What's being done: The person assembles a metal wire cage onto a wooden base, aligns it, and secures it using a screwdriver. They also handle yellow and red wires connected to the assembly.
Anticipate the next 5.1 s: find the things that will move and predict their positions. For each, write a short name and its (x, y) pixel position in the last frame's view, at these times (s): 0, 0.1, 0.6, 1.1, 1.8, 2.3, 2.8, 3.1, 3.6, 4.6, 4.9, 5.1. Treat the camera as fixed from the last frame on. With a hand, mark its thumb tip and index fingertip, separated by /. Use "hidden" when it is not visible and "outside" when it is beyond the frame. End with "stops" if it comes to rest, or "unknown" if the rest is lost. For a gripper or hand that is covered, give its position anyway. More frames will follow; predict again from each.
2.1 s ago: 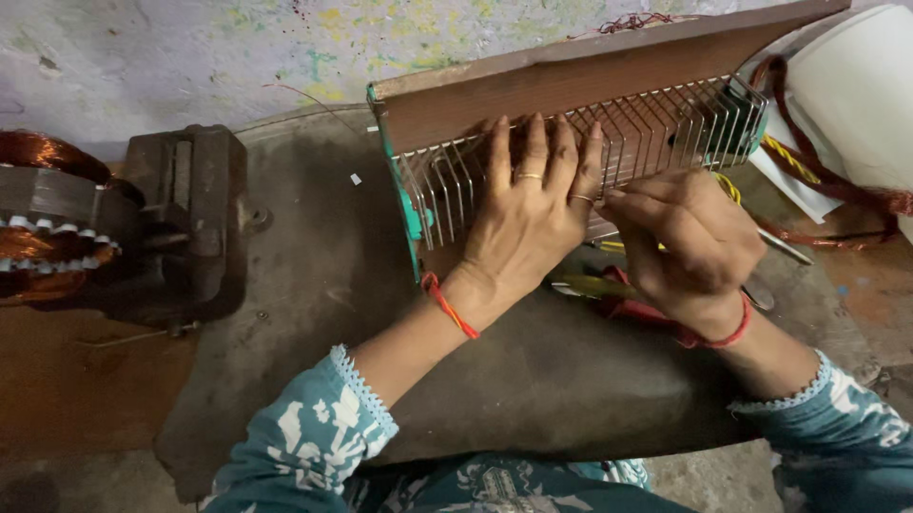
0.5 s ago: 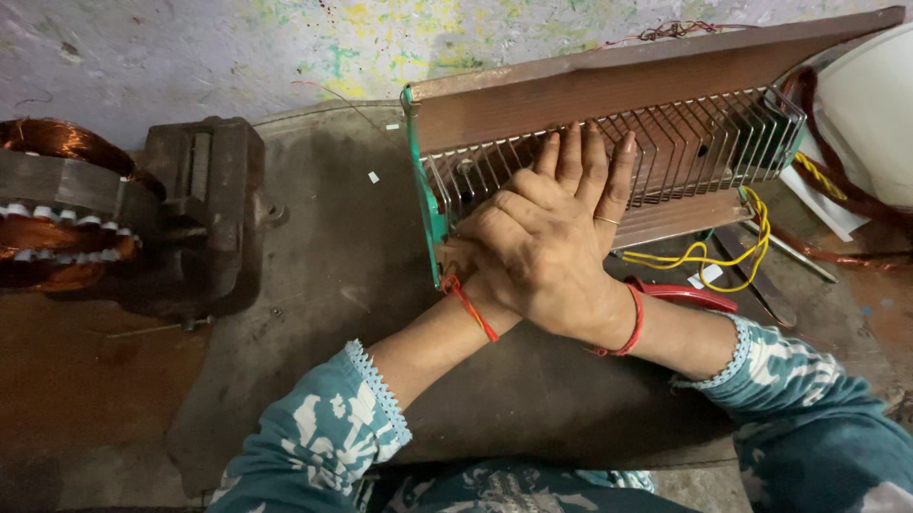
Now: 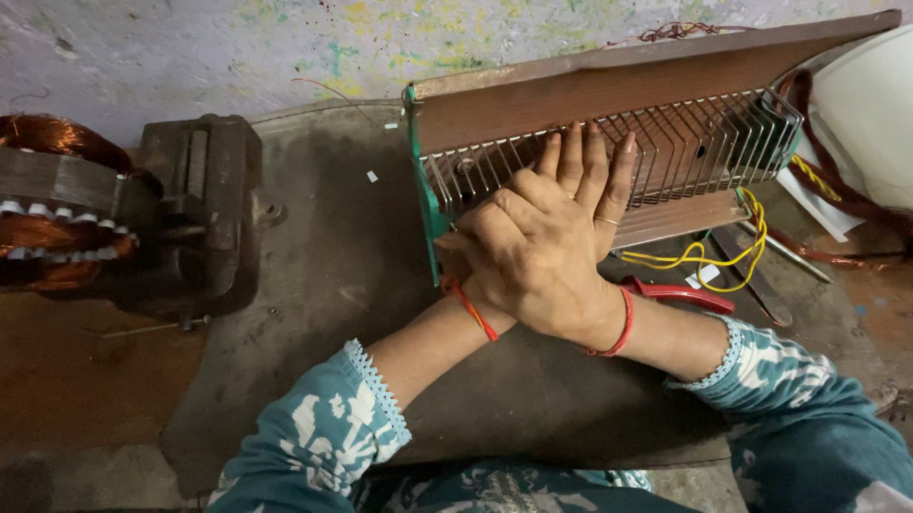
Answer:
right hand: (450, 242)/(478, 209) (458, 245)/(484, 216) (451, 247)/(460, 220) (454, 239)/(474, 235) (427, 221)/(470, 228) (423, 236)/(471, 233) (481, 189)/(517, 161) (450, 234)/(468, 221) (456, 262)/(463, 228) (455, 233)/(472, 233) (449, 223)/(482, 227) (436, 237)/(471, 232)

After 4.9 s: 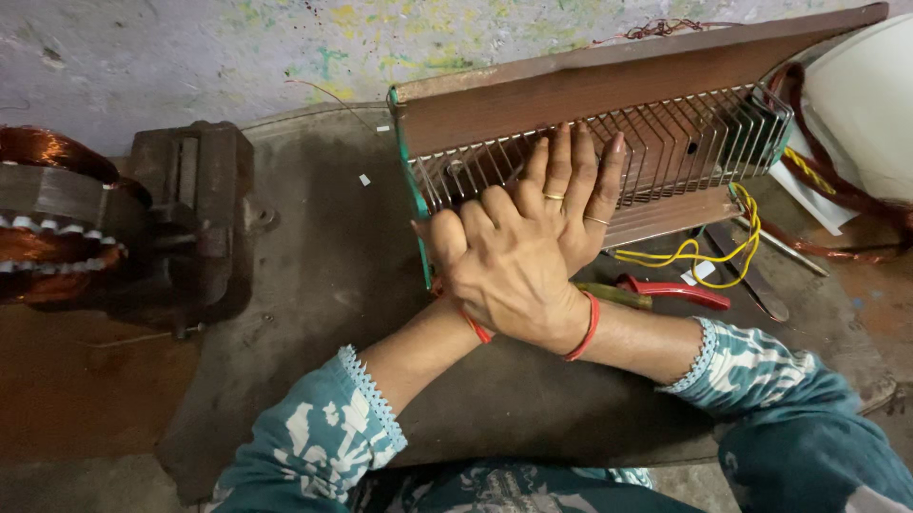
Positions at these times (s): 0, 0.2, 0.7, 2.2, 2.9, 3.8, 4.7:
screwdriver with translucent yellow handle: (616, 295) (616, 295) (616, 295) (616, 295) hidden (684, 262) (612, 261)
left hand: (595, 193)/(616, 134) (594, 193)/(615, 134) (583, 216)/(612, 158) (564, 203)/(565, 125) (559, 211)/(562, 134) (602, 262)/(614, 216) (582, 239)/(601, 207)
right hand: (440, 225)/(474, 228) (428, 240)/(462, 234) (483, 227)/(542, 193) (611, 202)/(612, 127) (587, 299)/(575, 274) (636, 241)/(637, 233) (574, 212)/(579, 132)

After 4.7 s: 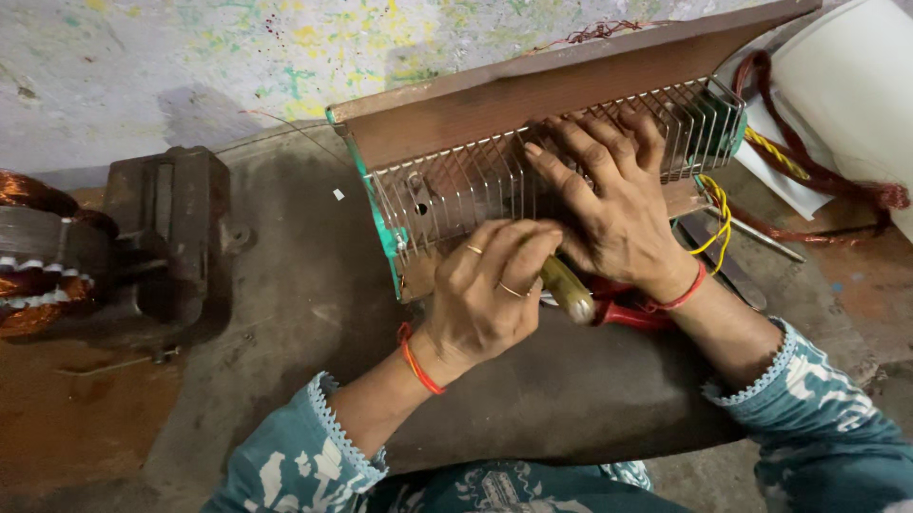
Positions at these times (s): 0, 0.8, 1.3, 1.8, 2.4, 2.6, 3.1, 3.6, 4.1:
screwdriver with translucent yellow handle: (561, 281) (543, 347) (499, 372) (513, 350) (470, 375) stops
left hand: (539, 255)/(551, 225) (541, 284)/(535, 259) (500, 292)/(499, 275) (530, 329)/(508, 289) (493, 309)/(476, 291) (496, 310)/(474, 289) stops
right hand: (535, 226)/(531, 146) (518, 232)/(532, 146) (514, 231)/(534, 149) stops

